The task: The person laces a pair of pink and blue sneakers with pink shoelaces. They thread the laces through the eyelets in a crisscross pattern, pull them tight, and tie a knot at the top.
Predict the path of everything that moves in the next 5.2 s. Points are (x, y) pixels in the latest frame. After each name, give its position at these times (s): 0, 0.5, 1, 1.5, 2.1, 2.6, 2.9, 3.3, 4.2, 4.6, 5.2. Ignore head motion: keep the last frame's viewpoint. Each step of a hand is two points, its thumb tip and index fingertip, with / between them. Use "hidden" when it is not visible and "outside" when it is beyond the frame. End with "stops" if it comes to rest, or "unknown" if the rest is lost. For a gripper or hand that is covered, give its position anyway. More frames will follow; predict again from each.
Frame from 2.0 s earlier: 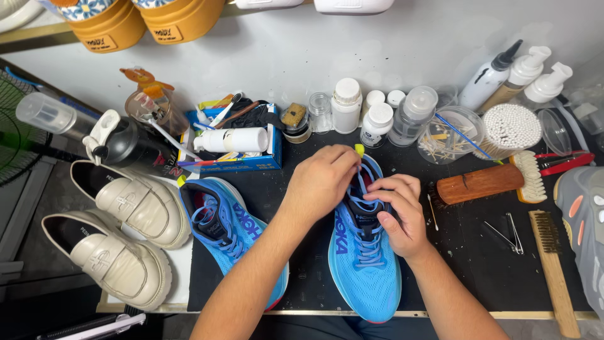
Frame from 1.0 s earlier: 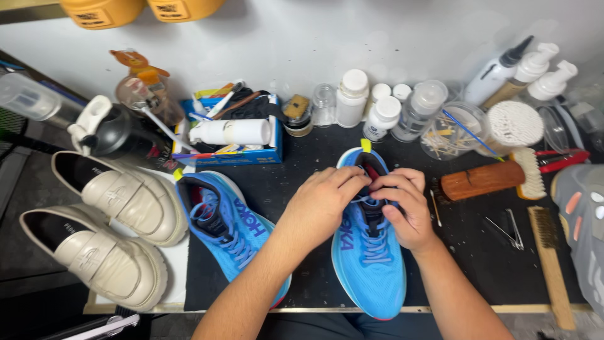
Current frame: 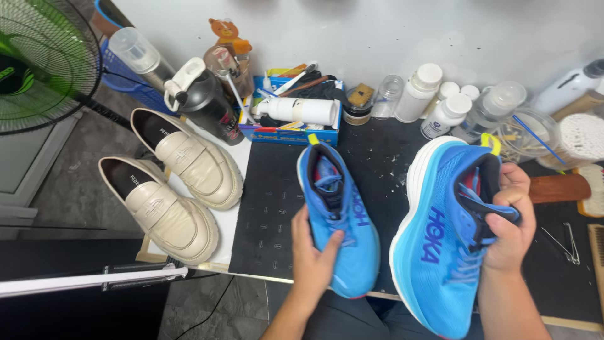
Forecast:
blue HOKA running shoe: (448, 236) (354, 256) (319, 232) (327, 198) (265, 187) (384, 194) (470, 210) (453, 207) (331, 200) (296, 204) (456, 200)
blue HOKA running shoe: (338, 219) (393, 204) (403, 230) (360, 246) (304, 221) (380, 262) (404, 239) (391, 233) (292, 261) (257, 278) (382, 283)
pink and blue sneaker: hidden outside outside outside outside outside outside outside (579, 284) (450, 285) (448, 218)
pink and blue sneaker: hidden outside outside outside outside outside outside outside (591, 223) (416, 207) (411, 195)
left hand: (340, 230)/(311, 201) (300, 257)/(318, 229) (311, 234)/(292, 203) (331, 224)/(300, 182) (280, 222)/(261, 199) (351, 242)/(369, 223) (409, 251)/(465, 241) (418, 234)/(446, 233) (282, 210)/(296, 177) (248, 232)/(259, 210) (383, 250)/(409, 227)
right hand: (492, 219)/(491, 215) (345, 280)/(361, 247) (407, 228)/(422, 182) (359, 277)/(399, 233) (371, 262)/(377, 231) (433, 267)/(440, 250) outside outside unknown

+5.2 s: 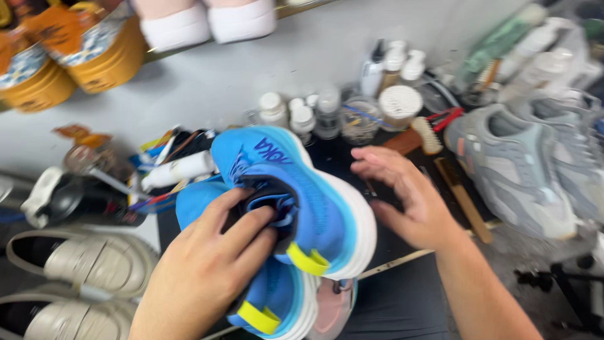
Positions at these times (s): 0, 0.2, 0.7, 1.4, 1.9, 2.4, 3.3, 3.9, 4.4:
blue HOKA running shoe: (293, 194) (423, 160) outside outside outside outside (542, 57) hidden hidden
blue HOKA running shoe: (255, 283) (323, 215) (505, 125) (527, 116) (561, 109) (566, 116) (515, 82) stops
pink and blue sneaker: (335, 302) (335, 302) (335, 302) (335, 302) (335, 302) (335, 302) (345, 236) (346, 212) (322, 213)
pink and blue sneaker: (304, 196) (302, 193) (302, 193) (302, 193) (302, 193) (302, 193) (289, 225) (265, 229) (229, 224)
pink shoelace: outside outside outside outside outside outside outside outside (341, 211)
left hand: (260, 256)/(271, 229) (386, 213)/(397, 193) outside (588, 109)/(575, 57) (585, 75)/(575, 55) outside/(585, 66) (279, 184)/(262, 164) (242, 220)/(238, 213) (220, 237)/(208, 229)
right hand: (370, 211)/(368, 161) (491, 265)/(507, 180) outside outside outside outside (368, 214)/(367, 183) (367, 173)/(367, 159) (328, 203)/(332, 192)

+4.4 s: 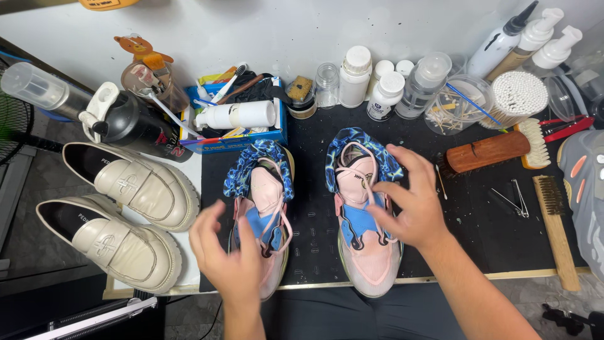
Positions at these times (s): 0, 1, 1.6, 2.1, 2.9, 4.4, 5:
pink and blue sneaker: (366, 215) (363, 211) (362, 211) (358, 205) (363, 212) stops
pink shoelace: (375, 200) (440, 160) (425, 189) (446, 206) (463, 215) (371, 216) (373, 223)
left hand: (245, 221)/(232, 211) (306, 203)/(312, 202) (363, 213)/(359, 194) (369, 246)/(371, 231) (394, 131)/(401, 112) (339, 250)/(345, 254) (351, 252)/(346, 254)
right hand: (370, 199)/(377, 188) (602, 207)/(591, 199) (518, 226)/(517, 213) outside (495, 213)/(496, 206) (382, 247)/(378, 234) (389, 248)/(391, 235)

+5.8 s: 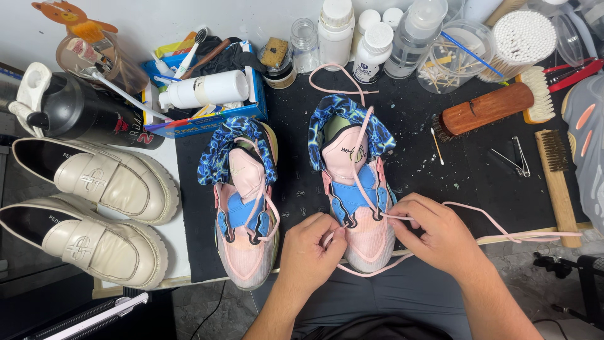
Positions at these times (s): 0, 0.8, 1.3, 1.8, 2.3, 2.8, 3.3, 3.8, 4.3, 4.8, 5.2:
pink shoelace: (376, 210) (376, 209) (364, 194) (363, 190) (360, 191) (360, 190) (378, 205) (411, 211) (400, 201) (398, 229) (410, 225)
left hand: (343, 231)/(338, 234) (342, 226)/(333, 229) (340, 230)/(345, 216) (346, 230)/(340, 218) (346, 230)/(339, 217) (348, 231)/(339, 217) (352, 229)/(340, 218) (361, 193)/(347, 187) (382, 218)/(376, 212) (376, 309)/(372, 300) (374, 287)/(376, 255)
right hand: (391, 225)/(390, 215) (394, 223)/(394, 214) (364, 233)/(361, 220) (366, 227)/(368, 214) (352, 231)/(355, 219) (355, 229)/(352, 211) (407, 189)/(409, 187) (499, 145)/(498, 146) (425, 164)/(421, 166) (407, 179)/(408, 178) (454, 159)/(450, 156)

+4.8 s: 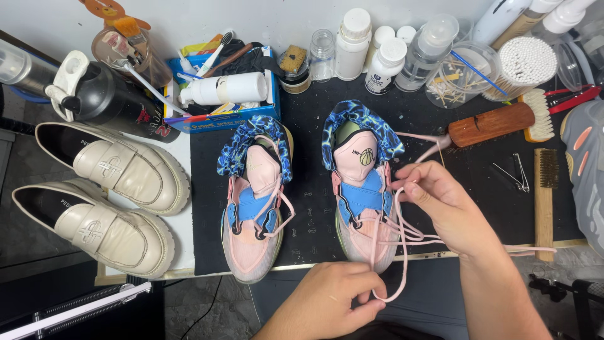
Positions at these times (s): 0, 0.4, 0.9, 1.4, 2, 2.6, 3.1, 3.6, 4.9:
pink and blue sneaker: (364, 191) (364, 191) (364, 191) (364, 191) (364, 191) (364, 191) (364, 191) (364, 191) (365, 179)
pink shoelace: (401, 231) (412, 228) (463, 196) (448, 206) (392, 228) (393, 223) (388, 223) (391, 224) (310, 143)
left hand: (378, 307)/(374, 299) (376, 285)/(379, 255) (437, 186)/(441, 170) (427, 241)/(422, 231) (355, 192)/(359, 177) (354, 156)/(358, 152) (355, 167)/(358, 158) (356, 171)/(359, 159) (257, 79)/(274, 83)
right hand: (410, 184)/(411, 184) (456, 168)/(452, 165) (516, 171)/(513, 168) (469, 169)/(460, 170) (384, 171)/(374, 171) (381, 161)/(374, 155) (368, 168)/(375, 161) (366, 163)/(372, 160) (346, 188)/(345, 180)

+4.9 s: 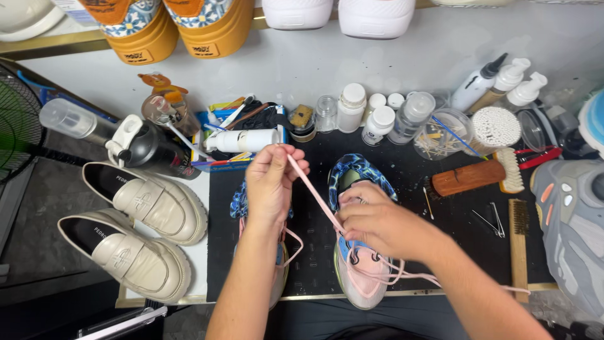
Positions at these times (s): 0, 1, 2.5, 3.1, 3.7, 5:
pink and blue sneaker: (362, 234) (364, 208) stops
pink shoelace: (319, 198) (379, 179) (369, 183) (354, 191) (344, 189) (361, 172)
left hand: (279, 149)/(291, 151) (358, 182)/(328, 159) (370, 206)/(369, 202) (360, 226)/(359, 220) (345, 169)/(349, 168) (343, 122)/(349, 129)
right hand: (348, 238)/(348, 231) (384, 137)/(374, 144) (384, 139)/(373, 142) (359, 135)/(349, 143) (360, 159)/(350, 171) (361, 172)/(356, 177)

